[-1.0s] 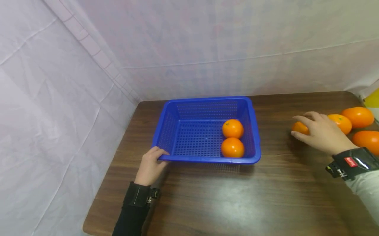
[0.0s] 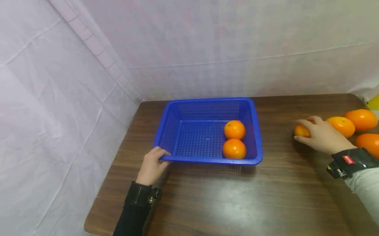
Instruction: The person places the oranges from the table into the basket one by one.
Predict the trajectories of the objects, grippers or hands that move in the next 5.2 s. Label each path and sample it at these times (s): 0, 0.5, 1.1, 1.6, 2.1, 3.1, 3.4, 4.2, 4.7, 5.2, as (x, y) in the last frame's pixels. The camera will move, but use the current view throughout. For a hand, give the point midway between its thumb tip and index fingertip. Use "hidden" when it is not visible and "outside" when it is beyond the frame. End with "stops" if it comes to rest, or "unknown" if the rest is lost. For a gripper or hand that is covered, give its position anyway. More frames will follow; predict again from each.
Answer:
orange: (307, 130) (308, 131) (305, 129) (298, 127) (293, 124) (279, 121) (272, 120) (255, 117) (243, 117) (237, 119)
right hand: (292, 129) (293, 129) (290, 128) (284, 125) (279, 124) (267, 122) (262, 121) (245, 118) (234, 118) (226, 121)

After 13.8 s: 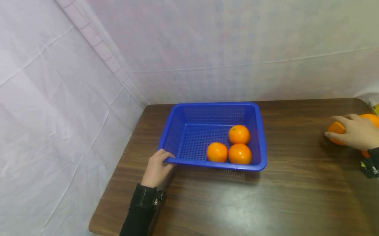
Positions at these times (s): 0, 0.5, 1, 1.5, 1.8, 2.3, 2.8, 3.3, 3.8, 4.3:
orange: (342, 133) (341, 133) (340, 133) (337, 133) (333, 131) (320, 128) (300, 118) (280, 115) (263, 114) (250, 115)
right hand: (327, 125) (330, 129) (331, 131) (328, 131) (323, 130) (310, 126) (289, 119) (270, 117) (254, 117) (242, 118)

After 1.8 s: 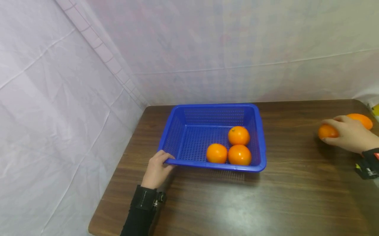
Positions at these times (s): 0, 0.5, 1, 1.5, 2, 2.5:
orange: (332, 132) (319, 129) (299, 119) (279, 116) (262, 115) (249, 116)
right hand: (322, 131) (309, 127) (288, 120) (269, 119) (253, 118) (241, 119)

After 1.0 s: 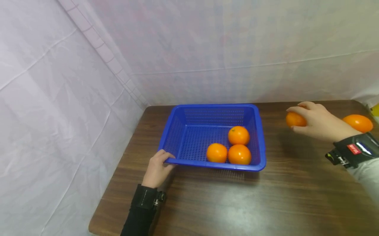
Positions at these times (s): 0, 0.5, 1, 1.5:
orange: (298, 119) (278, 116) (262, 115) (249, 116)
right hand: (287, 120) (269, 119) (253, 118) (241, 119)

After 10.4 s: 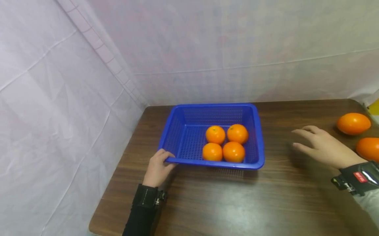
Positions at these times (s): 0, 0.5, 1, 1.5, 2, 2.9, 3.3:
right hand: (289, 139) (304, 137) (321, 137) (340, 135) (350, 136) (355, 137) (355, 138)

